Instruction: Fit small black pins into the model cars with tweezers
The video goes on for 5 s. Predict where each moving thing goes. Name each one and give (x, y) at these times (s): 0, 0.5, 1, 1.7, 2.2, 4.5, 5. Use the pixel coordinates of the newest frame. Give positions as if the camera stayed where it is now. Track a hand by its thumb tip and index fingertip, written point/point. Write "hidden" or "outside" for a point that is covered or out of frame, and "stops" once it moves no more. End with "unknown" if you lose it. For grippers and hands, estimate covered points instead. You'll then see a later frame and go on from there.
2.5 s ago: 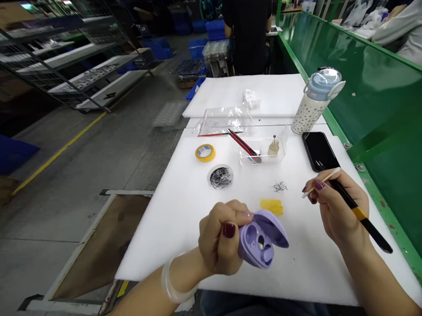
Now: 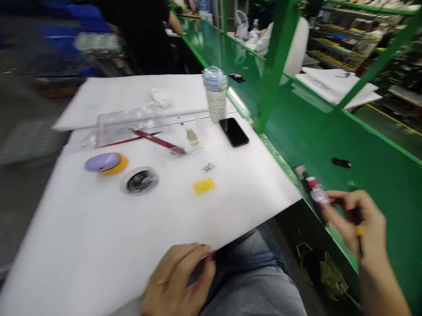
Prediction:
black tweezers with yellow band: (359, 228) (233, 226) (199, 135) (235, 184) (239, 182) (218, 147) (221, 146)
red and white model car on black base: (314, 193) (204, 224) (206, 224) (209, 223) (210, 223) (203, 233) (202, 233)
thin glue applicator needle: (181, 126) (181, 126) (177, 128) (214, 204) (219, 204) (189, 126) (189, 126)
left hand: (212, 252)/(213, 255) (193, 242)/(199, 243) (190, 242)/(198, 241) (195, 238)/(198, 239) (196, 239)/(198, 239) (181, 249)/(188, 247) (180, 247)/(187, 246)
right hand: (319, 211)/(344, 218) (203, 210)/(218, 208) (183, 124)/(189, 133) (218, 175)/(225, 187) (224, 170)/(232, 184) (204, 163)/(212, 160) (206, 160)/(214, 158)

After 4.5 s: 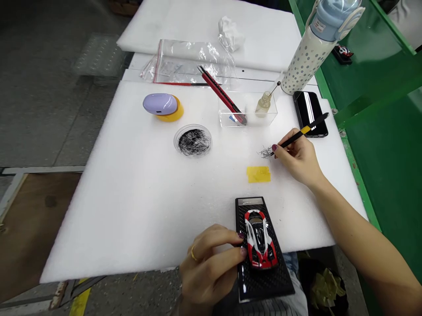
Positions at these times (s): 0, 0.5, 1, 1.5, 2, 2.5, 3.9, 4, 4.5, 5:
black tweezers with yellow band: (301, 133) (306, 134) (299, 134) (301, 134) (300, 136) (316, 166) (385, 231) (388, 262) (391, 271) (334, 166)
red and white model car on black base: (261, 244) (262, 245) (261, 245) (262, 244) (261, 242) (262, 240) (252, 232) (247, 227) (257, 240) (261, 254)
left hand: (233, 250)/(243, 254) (233, 248)/(243, 254) (233, 249)/(242, 256) (233, 250)/(241, 252) (232, 245)/(244, 254) (232, 245)/(245, 253) (242, 244)/(236, 244) (241, 240)/(234, 238) (245, 259)/(244, 257) (245, 264)/(249, 265)
right hand: (271, 148)/(281, 148) (274, 144)/(286, 145) (271, 146)/(284, 142) (272, 146)/(286, 143) (272, 147)/(286, 143) (280, 166)/(290, 167) (381, 219)/(368, 223) (390, 255)/(371, 252) (384, 273)/(362, 251) (316, 163)/(307, 165)

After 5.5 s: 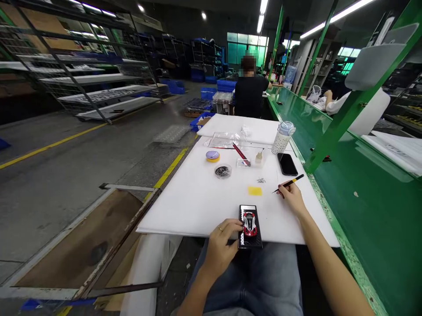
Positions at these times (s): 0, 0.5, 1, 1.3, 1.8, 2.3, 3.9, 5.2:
black tweezers with yellow band: (289, 183) (284, 178) (283, 177) (278, 184) (269, 186) (277, 187) (270, 207) (274, 203)
red and white model car on black base: (249, 226) (249, 216) (247, 223) (249, 213) (247, 209) (248, 215) (249, 218) (249, 223)
left hand: (239, 232)/(244, 232) (238, 218)/(240, 218) (238, 217)/(238, 219) (242, 215)/(241, 204) (245, 214)/(245, 198) (241, 215)/(240, 208) (240, 212)/(239, 215) (238, 215)/(237, 218)
right hand: (278, 184)/(281, 186) (274, 183)/(279, 184) (271, 181)/(278, 184) (267, 187)/(271, 190) (258, 192)/(261, 191) (262, 186)/(268, 190) (263, 207)/(267, 212) (270, 203)/(272, 205)

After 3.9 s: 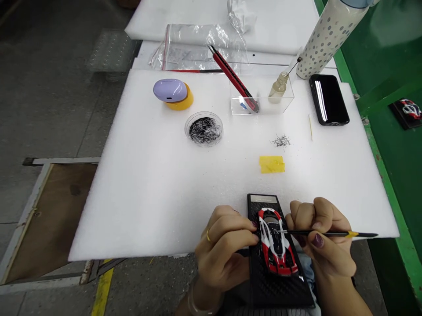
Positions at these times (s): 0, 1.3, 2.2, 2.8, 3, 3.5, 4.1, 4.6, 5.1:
black tweezers with yellow band: (331, 233) (344, 226) (380, 257) outside outside outside (331, 108) (333, 87) (354, 200)
red and white model car on black base: (277, 247) (275, 246) (327, 237) outside outside outside outside outside hidden
red and white model car on black base: (408, 113) (408, 113) (408, 113) (408, 113) outside hidden (262, 222) (262, 236) (269, 244)
thin glue applicator needle: (294, 66) (294, 66) (294, 66) (294, 66) (294, 66) (294, 66) (294, 66) (301, 60) (286, 214)
left hand: (260, 242)/(256, 242) (255, 242)/(252, 242) (328, 238)/(329, 249) (281, 221)/(280, 212) (282, 225)/(279, 211) (291, 226)/(294, 219) (244, 237)/(255, 254) (235, 245)/(250, 259) (246, 250)/(249, 255)
right hand: (313, 235)/(321, 239) (333, 227)/(334, 225) (336, 243)/(340, 238) outside outside outside (309, 90)/(300, 106) (317, 56)/(302, 65) (305, 184)/(299, 195)

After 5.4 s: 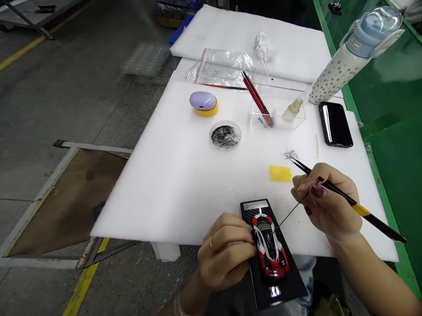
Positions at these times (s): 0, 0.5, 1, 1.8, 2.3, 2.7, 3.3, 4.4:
black tweezers with yellow band: (347, 200) (348, 201) (400, 92) (350, 141) (331, 145) stops
red and white model car on black base: (271, 249) (271, 249) (273, 249) (277, 239) (279, 234) stops
thin glue applicator needle: (294, 209) (296, 209) (350, 58) (306, 97) stops
left hand: (252, 243)/(255, 251) (253, 244)/(256, 252) (253, 252)/(256, 253) unknown
right hand: (310, 184)/(307, 194) (307, 188)/(302, 196) (375, 46)/(370, 74) (317, 139)/(308, 142) (301, 148)/(308, 153) (304, 153)/(312, 157) stops

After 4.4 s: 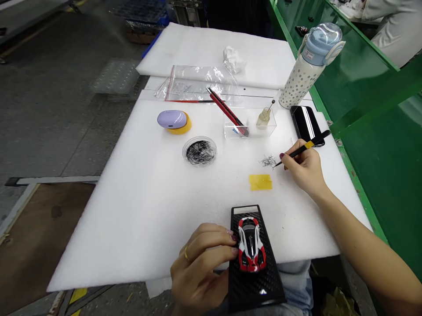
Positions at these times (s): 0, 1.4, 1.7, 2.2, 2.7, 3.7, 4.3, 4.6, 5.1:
black tweezers with yellow band: (303, 148) (311, 166) (312, 164) (314, 165) (294, 163) (256, 154) (318, 160) (312, 157) (311, 156)
right hand: (281, 155)/(287, 159) (285, 168)/(297, 172) (288, 169)/(297, 172) (288, 167)/(299, 172) (254, 174)/(267, 173) (227, 164)/(243, 166) (286, 157)/(302, 165) (285, 156)/(296, 162) (284, 155)/(294, 161)

